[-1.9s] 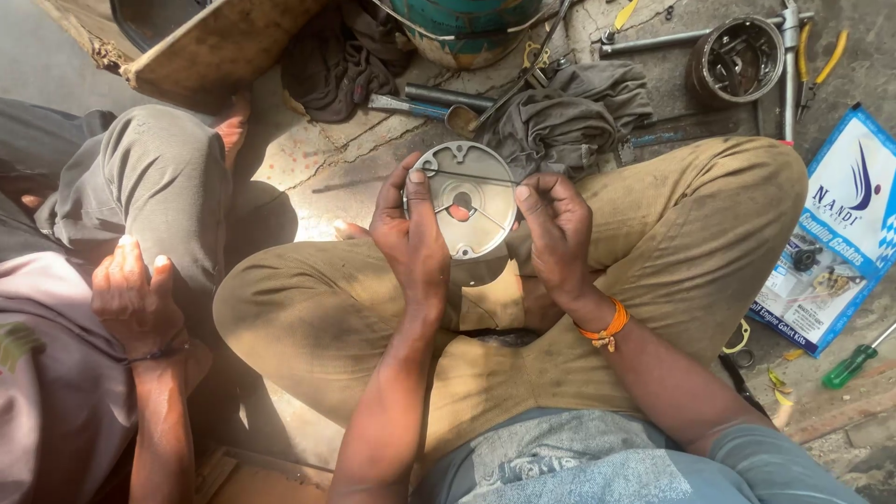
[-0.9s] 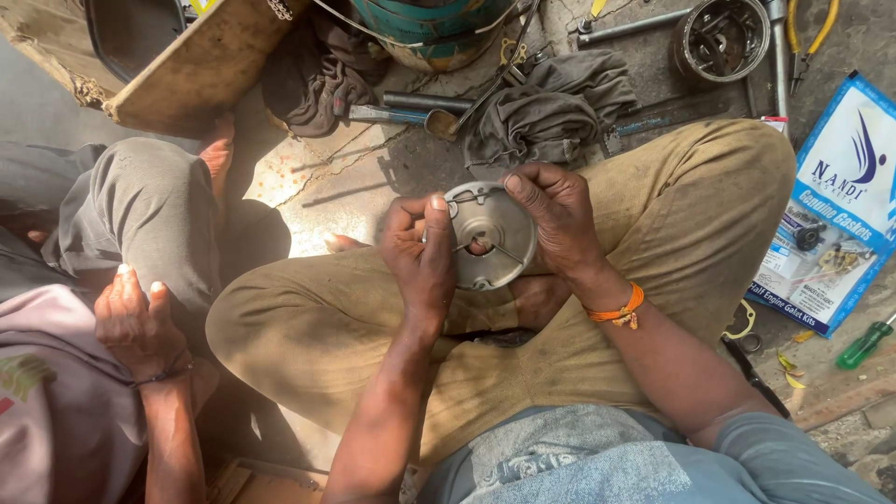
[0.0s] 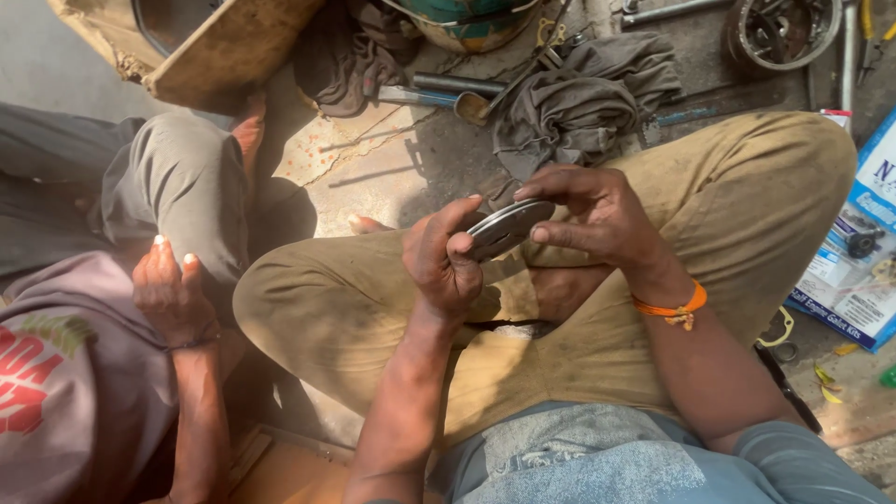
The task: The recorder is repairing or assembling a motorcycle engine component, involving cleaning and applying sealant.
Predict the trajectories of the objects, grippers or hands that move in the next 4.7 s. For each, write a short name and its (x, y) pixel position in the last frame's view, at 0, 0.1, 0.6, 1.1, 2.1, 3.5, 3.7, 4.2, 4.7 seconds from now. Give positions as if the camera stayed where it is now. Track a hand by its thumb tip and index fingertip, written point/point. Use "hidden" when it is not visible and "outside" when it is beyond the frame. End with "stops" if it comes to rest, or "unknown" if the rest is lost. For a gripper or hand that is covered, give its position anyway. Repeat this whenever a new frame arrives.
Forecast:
round metal engine cover plate: (507, 230) (503, 229) (496, 191) (472, 187) (453, 207) (486, 212) (487, 210) (525, 206) (495, 197)
thin black rubber O-ring: (507, 216) (502, 224) (493, 196) (468, 190) (454, 205) (493, 193) (494, 188) (532, 182) (505, 176)
left hand: (464, 239)/(473, 199) (453, 237)/(466, 199) (441, 185)/(460, 153) (510, 218)/(430, 144) (428, 176)/(422, 159) (524, 251)/(475, 161) (525, 235)/(449, 143) (536, 245)/(510, 169) (540, 251)/(448, 137)
right hand: (536, 235)/(524, 196) (533, 229)/(529, 198) (523, 213)/(532, 195) (503, 224)/(510, 206) (494, 232)/(487, 218) (526, 213)/(520, 196) (525, 214)/(521, 197) (542, 208)/(547, 173) (538, 212)/(534, 187)

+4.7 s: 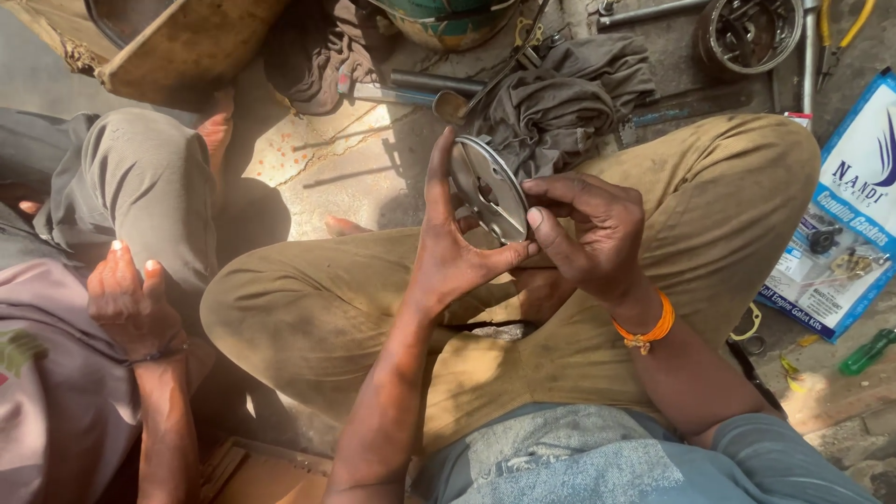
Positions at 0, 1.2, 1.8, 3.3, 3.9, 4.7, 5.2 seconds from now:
round metal engine cover plate: (490, 192) (510, 207) (508, 200) (481, 207) (484, 205) (497, 214) (477, 198)
thin black rubber O-ring: (501, 171) (524, 186) (524, 171) (485, 203) (487, 199) (490, 214) hidden
left hand: (533, 249)/(444, 129) (508, 253)/(515, 166) (546, 264)/(462, 137) (534, 246)/(461, 154) (536, 243)/(462, 154) (535, 266)/(481, 144) (435, 181)/(451, 165)
right hand: (534, 209)/(531, 184) (552, 203)/(559, 195) (531, 202)/(542, 183) (519, 238)/(511, 217) (519, 237)/(512, 213) (560, 197)/(536, 193) (523, 206)/(528, 151)

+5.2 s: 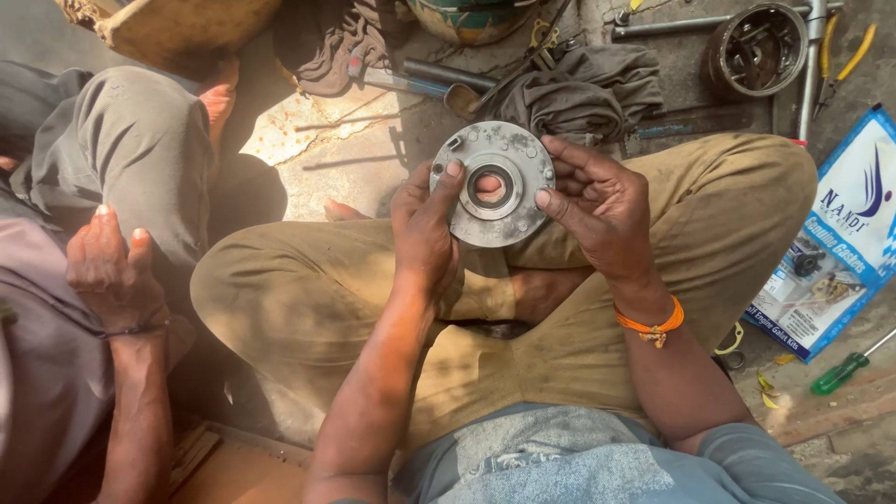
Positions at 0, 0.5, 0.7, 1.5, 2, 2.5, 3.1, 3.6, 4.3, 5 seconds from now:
round metal engine cover plate: (491, 185) (461, 192) (426, 181) (394, 187) (396, 188) (385, 195) (439, 191) (443, 203) (439, 206) (441, 197)
grey cleaning rag: (577, 98) (577, 98) (577, 98) (536, 253) (537, 285) (515, 261) (507, 304) (516, 324) (528, 283) (521, 307)
left hand: (451, 163)/(466, 149) (425, 186)/(453, 101) (344, 165)/(412, 93) (305, 178)/(386, 111) (318, 185)/(394, 99) (347, 216)/(375, 110) (454, 238)/(440, 116) (418, 198)/(458, 128) (446, 258)/(429, 132) (409, 223)/(408, 112)
right hand: (537, 196)/(546, 140) (527, 195)/(518, 167) (624, 98)/(624, 89) (574, 379)/(575, 366) (568, 165)/(589, 149) (598, 169)/(602, 156) (467, 220)/(472, 190) (483, 243)/(461, 221) (541, 167)/(506, 180) (485, 222)/(483, 198)

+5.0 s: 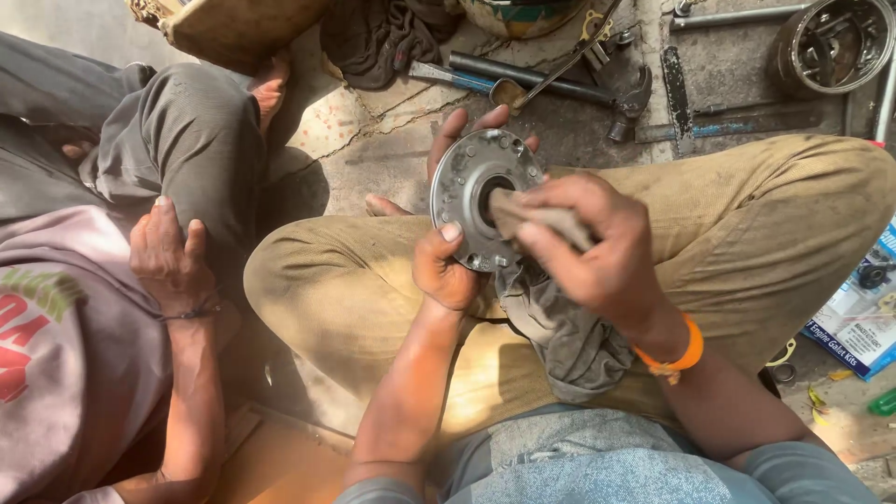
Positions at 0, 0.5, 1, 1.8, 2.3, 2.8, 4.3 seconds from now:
round metal engine cover plate: (487, 200) (485, 205) (483, 204) (473, 220) (486, 215) (491, 218) (525, 190)
grey cleaning rag: (563, 315) (556, 325) (560, 330) (565, 287) (591, 282) (575, 321) (618, 329)
left hand: (457, 228)/(456, 111) (453, 235)/(459, 116) (465, 239)/(479, 124) (501, 275)/(454, 176) (479, 270)/(457, 157) (465, 253)/(490, 141) (516, 220)/(533, 142)
right hand: (529, 226)/(529, 202) (543, 224)/(557, 203) (515, 240)/(498, 204) (501, 282)/(493, 218) (662, 174)/(627, 204) (525, 250)/(515, 222) (527, 239)/(527, 223)

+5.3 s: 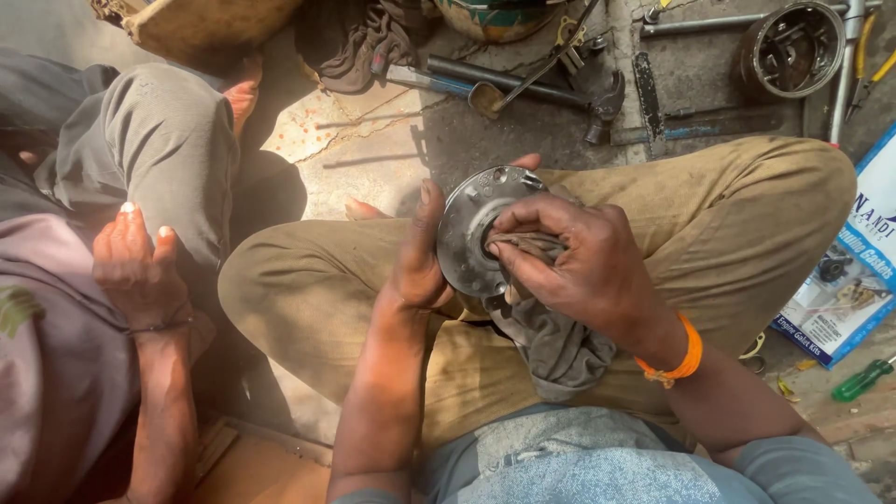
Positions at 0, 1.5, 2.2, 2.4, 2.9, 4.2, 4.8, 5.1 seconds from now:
round metal engine cover plate: (491, 232) (486, 231) (495, 240) (505, 246) (498, 230) (482, 228) (471, 228) (466, 217)
grey cleaning rag: (553, 333) (549, 320) (566, 330) (570, 325) (567, 298) (563, 327) (569, 339) (572, 341)
left hand: (420, 179)/(523, 163) (438, 205)/(520, 163) (487, 198)/(532, 198) (474, 190)/(533, 190) (458, 199)/(519, 152) (504, 308)/(450, 159) (492, 299)/(445, 166) (474, 289)/(452, 143)
right hand: (496, 249)/(502, 226) (501, 247)/(547, 228) (515, 245)/(552, 238) (561, 219)/(567, 216) (621, 217)/(628, 220) (490, 224)/(507, 216) (501, 259)/(488, 228) (486, 232)/(484, 214)

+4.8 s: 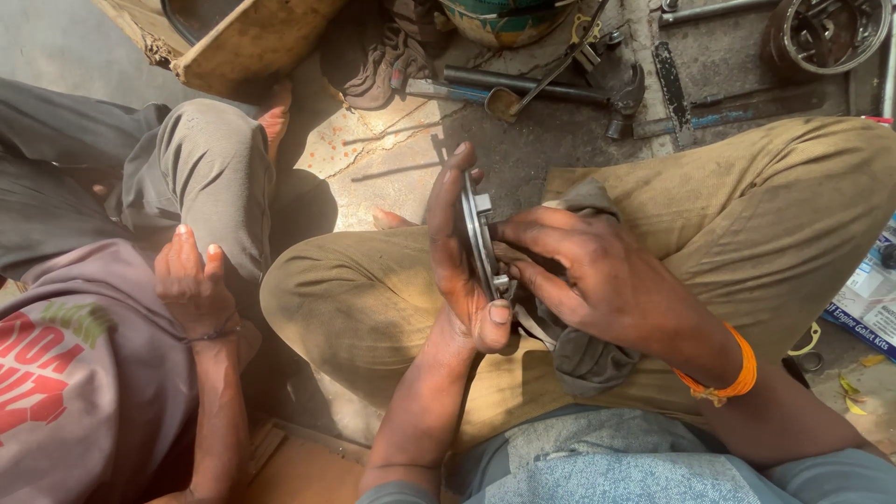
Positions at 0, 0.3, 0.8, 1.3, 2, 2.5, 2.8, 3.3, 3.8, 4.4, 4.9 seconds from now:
round metal engine cover plate: (480, 238) (475, 227) (492, 252) (479, 239) (505, 251) (498, 241) (492, 227) (511, 253) (505, 261) (486, 231) (488, 218)
grey cleaning rag: (585, 343) (588, 345) (588, 328) (592, 332) (570, 337) (567, 310) (561, 306) (576, 349) (574, 344) (570, 295) (558, 299)
left hand: (504, 305)/(452, 180) (483, 296)/(461, 157) (520, 323)/(463, 195) (498, 308)/(454, 178) (430, 188)/(536, 172) (458, 244)/(509, 151) (470, 277)/(507, 165) (520, 298)/(509, 175) (474, 189)/(537, 201) (419, 175)/(489, 162) (461, 205)/(476, 145)
right hand: (514, 266)/(500, 236) (498, 241)/(494, 223) (501, 238)/(508, 253) (493, 239)/(505, 231) (579, 255)/(579, 245) (600, 227)/(608, 219) (565, 228)/(569, 232) (520, 228)/(517, 226) (529, 263)/(520, 254) (618, 187)/(624, 192) (550, 203)/(546, 197)

